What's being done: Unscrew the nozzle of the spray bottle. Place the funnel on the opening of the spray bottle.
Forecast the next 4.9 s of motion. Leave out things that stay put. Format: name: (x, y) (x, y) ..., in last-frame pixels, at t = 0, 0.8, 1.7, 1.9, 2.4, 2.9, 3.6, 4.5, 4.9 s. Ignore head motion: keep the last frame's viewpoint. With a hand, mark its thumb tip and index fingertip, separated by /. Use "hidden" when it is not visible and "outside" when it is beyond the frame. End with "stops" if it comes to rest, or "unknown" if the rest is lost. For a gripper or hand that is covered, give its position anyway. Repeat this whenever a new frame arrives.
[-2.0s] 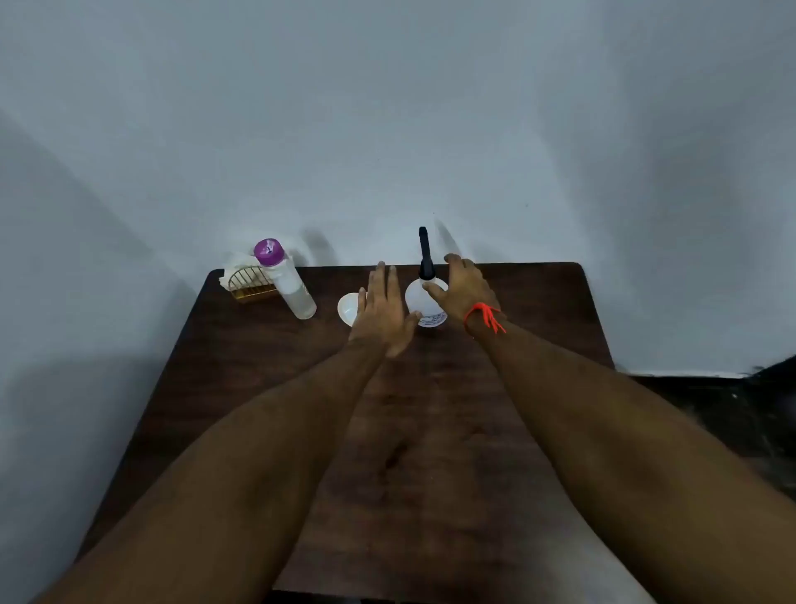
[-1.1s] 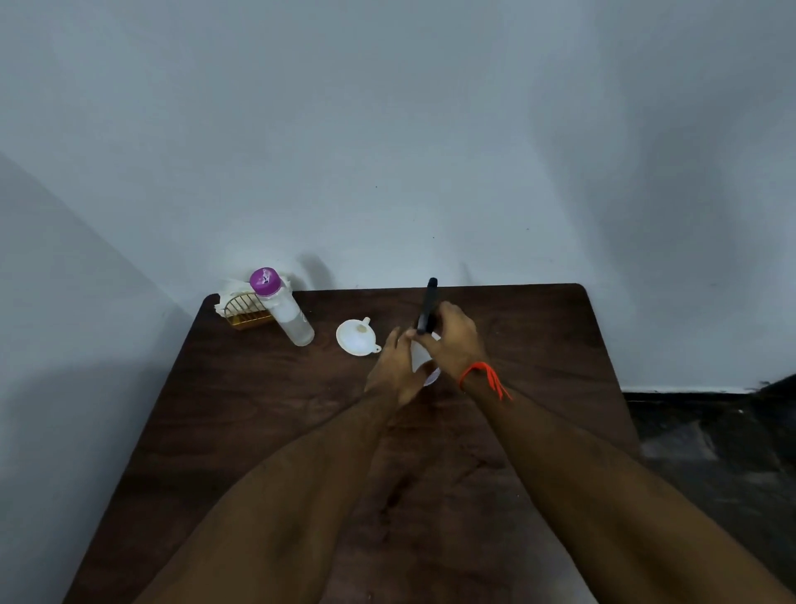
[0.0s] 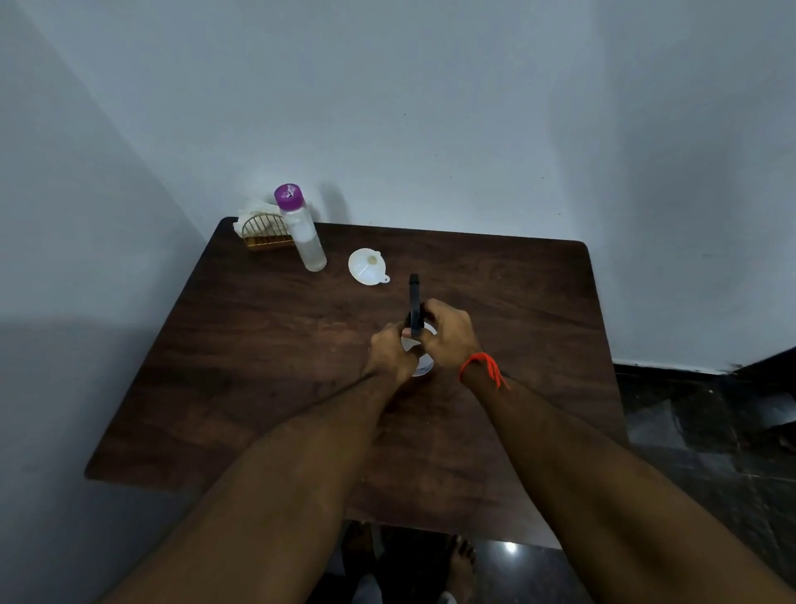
black spray nozzle with tube: (415, 305) (408, 310) (409, 315) (407, 317) (406, 317) (473, 229) (541, 298) (520, 344) hidden
right hand: (406, 332)/(413, 321) (411, 333)/(409, 309) (401, 337)/(409, 312) (405, 334)/(412, 313) (397, 329)/(407, 307) (458, 252)/(464, 241) (529, 304)/(538, 320) (532, 339)/(555, 351) (442, 277)/(446, 281)

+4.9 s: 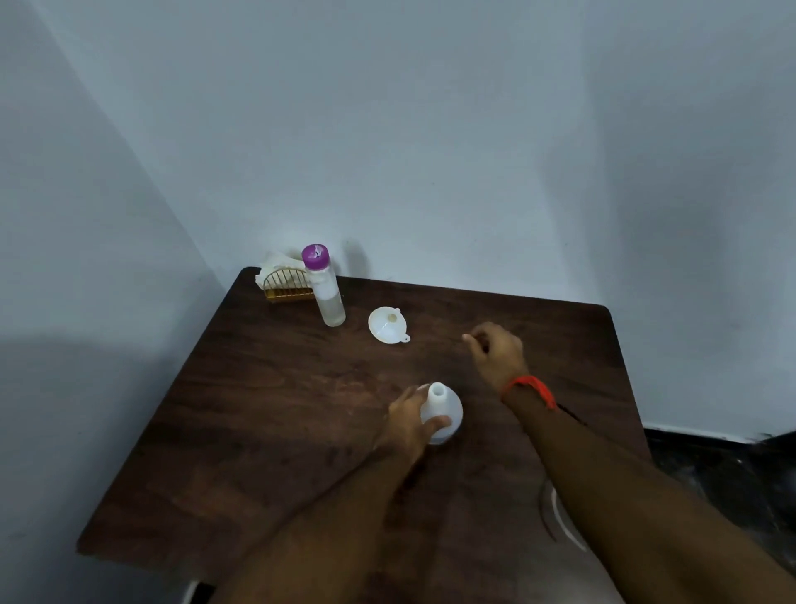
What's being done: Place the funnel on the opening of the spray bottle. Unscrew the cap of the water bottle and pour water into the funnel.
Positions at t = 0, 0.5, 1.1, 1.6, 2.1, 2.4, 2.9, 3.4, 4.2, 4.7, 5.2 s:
white plastic funnel: (388, 325) (388, 325) (382, 313) (401, 316) (453, 353) (455, 361) (452, 359) (440, 372) stops
left hand: (449, 415)/(430, 388) (448, 408)/(432, 379) (442, 401)/(429, 376) (447, 413)/(426, 385) (451, 414)/(426, 387) (450, 416)/(425, 389) (449, 414)/(424, 388) (449, 413)/(422, 389) (375, 406)/(355, 354) (309, 314)/(297, 287) (302, 320)/(290, 292)
right hand: (467, 339)/(471, 344) (396, 311)/(407, 303) (400, 300)/(401, 304) (420, 310)/(417, 313) (477, 346)/(465, 346) (479, 347)/(469, 350) (474, 344)/(463, 343) (461, 355)/(456, 356) (442, 284)/(444, 294) (332, 270)/(327, 234) (315, 281)/(305, 253)

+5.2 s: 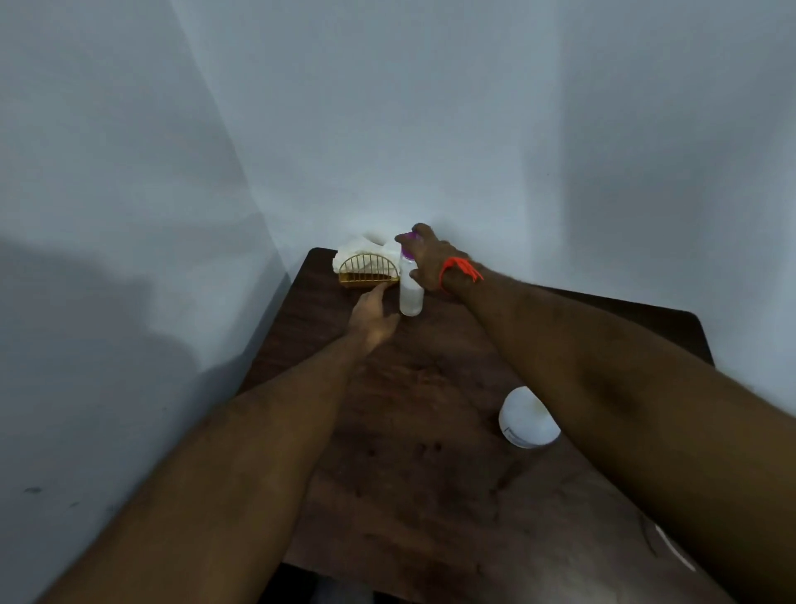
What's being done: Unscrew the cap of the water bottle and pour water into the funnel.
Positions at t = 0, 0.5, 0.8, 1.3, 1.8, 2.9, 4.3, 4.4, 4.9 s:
clear water bottle: (410, 289) (407, 308) (424, 311) (503, 325) (512, 352) (500, 351) (526, 338) (529, 338) (565, 344)
purple bottle cap: (409, 245) (412, 271) (434, 265) (534, 248) (571, 294) (554, 288) (614, 246) (591, 261) (565, 282)
left hand: (400, 316)/(385, 285) (408, 325)/(380, 286) (455, 322)/(420, 301) (550, 343)/(507, 312) (556, 374)/(523, 340) (541, 369)/(503, 329) (575, 373)/(534, 333) (585, 380)/(536, 333) (618, 398)/(568, 332)
right hand: (411, 275)/(400, 245) (405, 287)/(403, 263) (420, 281)/(423, 252) (525, 264)/(543, 244) (591, 306)/(540, 260) (548, 314)/(563, 287) (640, 267)/(633, 234) (620, 265)/(611, 244) (578, 338)/(579, 349)

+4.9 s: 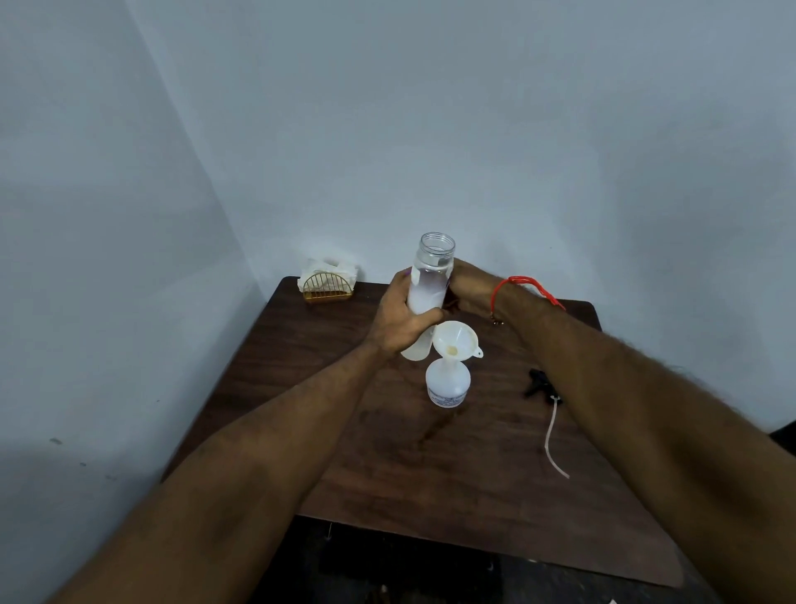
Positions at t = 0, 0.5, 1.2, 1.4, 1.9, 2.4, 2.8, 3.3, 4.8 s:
clear water bottle: (427, 294) (427, 291) (492, 267) (506, 266) (517, 278) (524, 294) (525, 297) (532, 321) (523, 351)
purple bottle cap: (420, 253) (406, 268) (397, 279) (405, 294) (404, 322) (407, 338) (413, 352) (390, 370) hidden
left hand: (445, 313)/(425, 284) (450, 299)/(431, 276) (417, 279)/(401, 301) (430, 298)/(404, 320) (421, 334)/(397, 347) (427, 351)/(401, 366) (420, 371)/(396, 369) (395, 340)/(403, 359) (433, 329)/(435, 333)
right hand: (424, 283)/(426, 290) (411, 260)/(421, 234) (482, 206)/(490, 195) (494, 206)/(504, 195) (504, 223)/(512, 210) (504, 242)/(514, 230) (505, 247)/(514, 234) (495, 280)/(502, 263) (473, 353)/(468, 306)

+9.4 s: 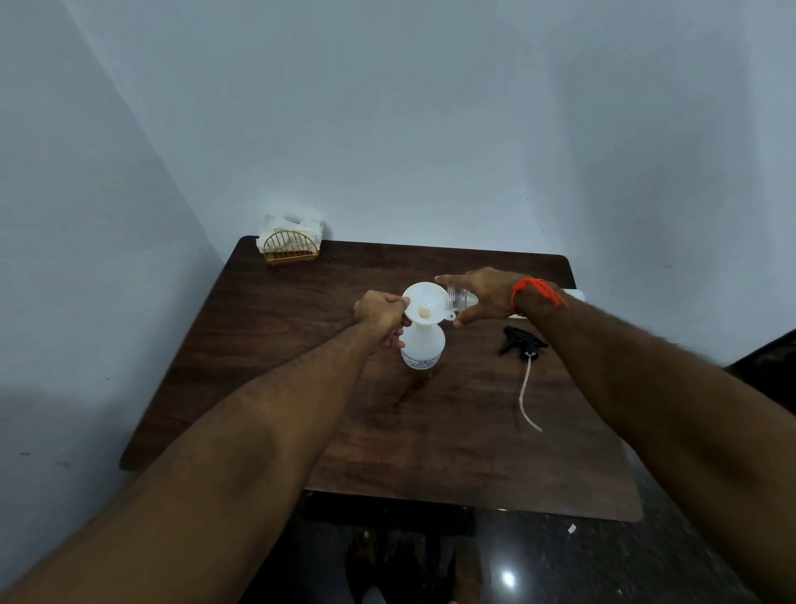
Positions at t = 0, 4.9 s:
clear water bottle: (512, 304) (505, 289)
left hand: (405, 299)/(401, 302) (367, 273)/(381, 286)

